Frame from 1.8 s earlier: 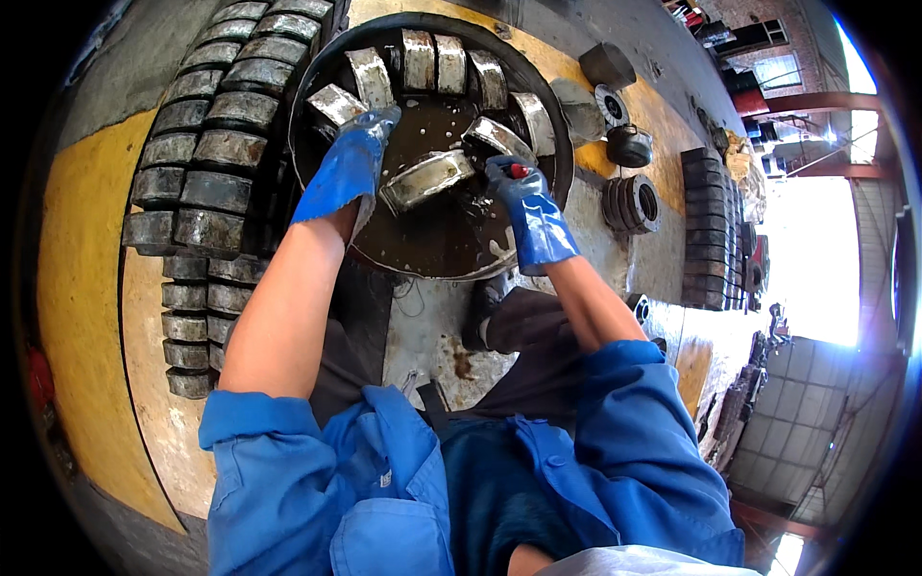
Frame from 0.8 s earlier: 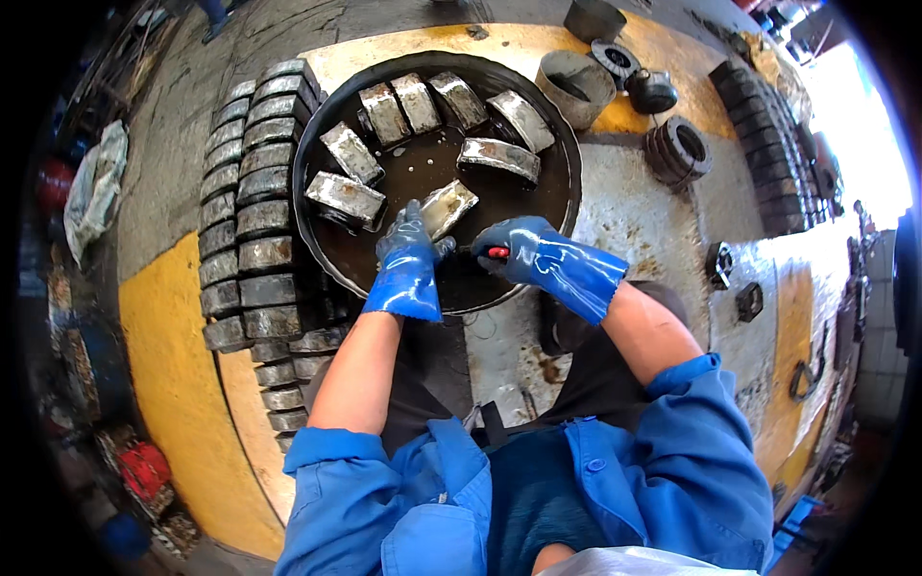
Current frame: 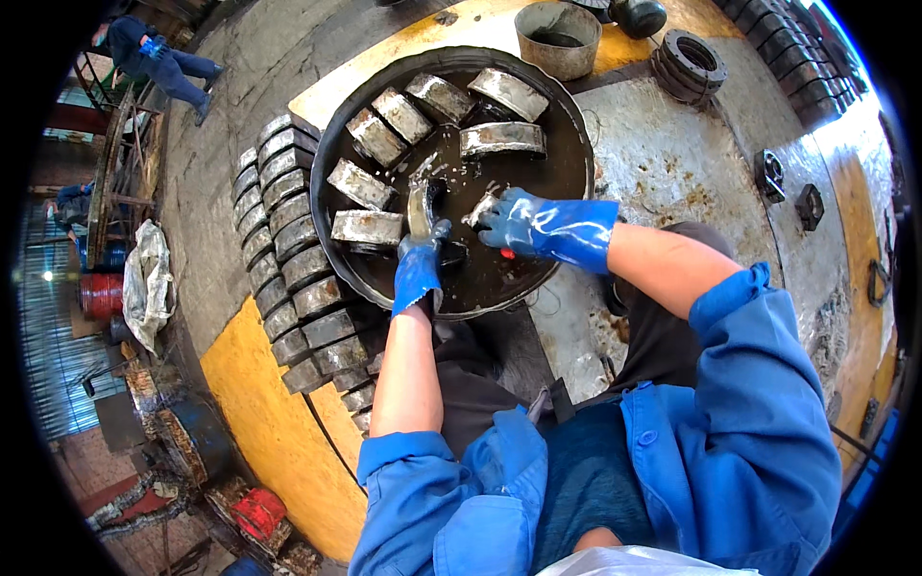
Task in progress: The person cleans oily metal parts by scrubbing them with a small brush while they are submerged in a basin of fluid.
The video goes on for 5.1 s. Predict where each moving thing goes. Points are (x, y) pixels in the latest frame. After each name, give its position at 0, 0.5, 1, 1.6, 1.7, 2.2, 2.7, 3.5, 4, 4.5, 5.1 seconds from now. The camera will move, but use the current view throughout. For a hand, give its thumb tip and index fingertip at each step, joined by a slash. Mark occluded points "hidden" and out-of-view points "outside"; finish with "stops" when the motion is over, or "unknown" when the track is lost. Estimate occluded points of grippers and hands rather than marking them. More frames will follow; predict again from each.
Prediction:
small red-handled brush: (493, 226) (459, 235) (447, 196) (490, 188) (482, 184) (476, 182) (492, 213) (480, 173) (485, 194) (474, 208) (487, 191)
left hand: (448, 225)/(435, 236) (437, 227)/(430, 226) (446, 212)/(437, 204) (449, 204)/(444, 206) (449, 198)/(446, 200) (438, 200)/(433, 194) (437, 196)/(437, 191) (439, 205)/(436, 202) (436, 207)/(440, 205) (440, 208)/(445, 215) (442, 206)/(445, 216)
right hand: (505, 243)/(488, 237) (464, 244)/(458, 237) (457, 194)/(465, 199) (488, 180)/(480, 184) (485, 182)/(479, 185) (479, 212)/(470, 209) (492, 213)/(474, 218) (466, 188)/(468, 191) (472, 207)/(467, 196) (478, 218)/(475, 199) (476, 207)/(474, 199)

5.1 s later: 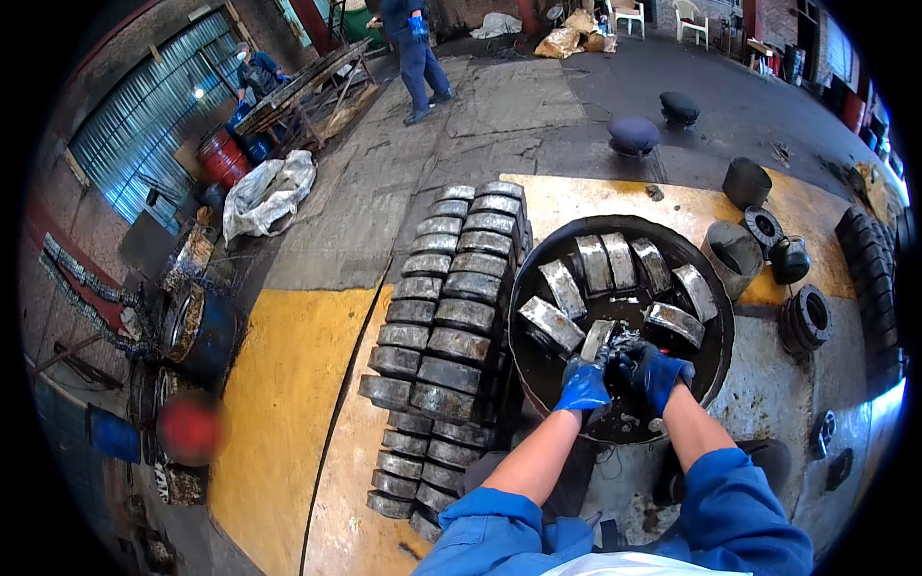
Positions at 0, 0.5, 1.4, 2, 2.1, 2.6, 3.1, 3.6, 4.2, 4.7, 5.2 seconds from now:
small red-handled brush: (638, 354) (626, 334) (636, 331) (621, 357) (623, 359) (633, 324) (635, 331) (629, 369) (652, 330) (648, 340) (645, 339)
right hand: (625, 361)/(624, 355) (609, 350)/(612, 352) (621, 344)/(628, 354) (621, 367)/(610, 355) (621, 363)/(609, 354) (621, 344)/(627, 346) (620, 350)/(624, 349) (630, 365)/(619, 356) (629, 343)/(633, 351) (650, 331)/(639, 333) (629, 361)/(629, 359)

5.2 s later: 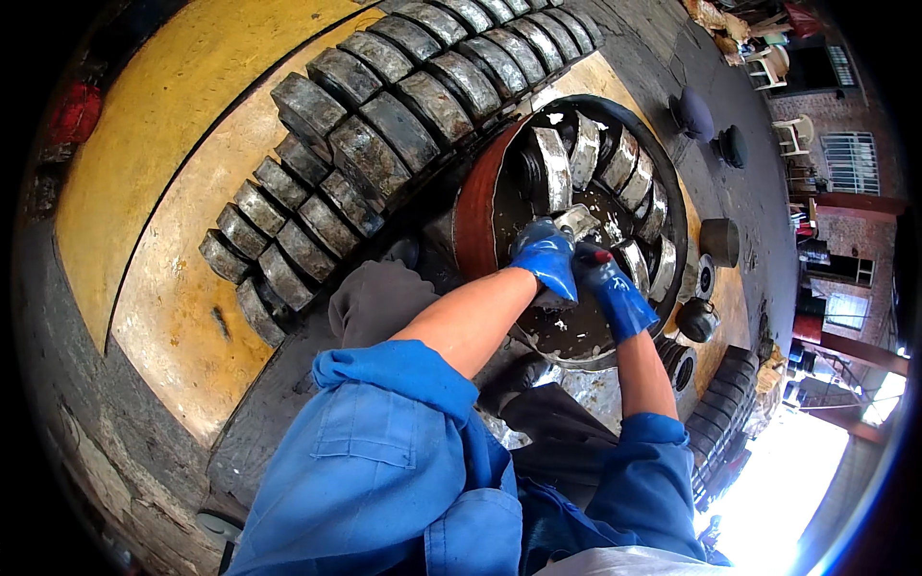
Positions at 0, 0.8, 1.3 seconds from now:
small red-handled brush: (591, 258) (571, 257) (606, 277)
right hand: (562, 262)/(561, 260) (559, 253)/(559, 254) (601, 260)/(592, 253)

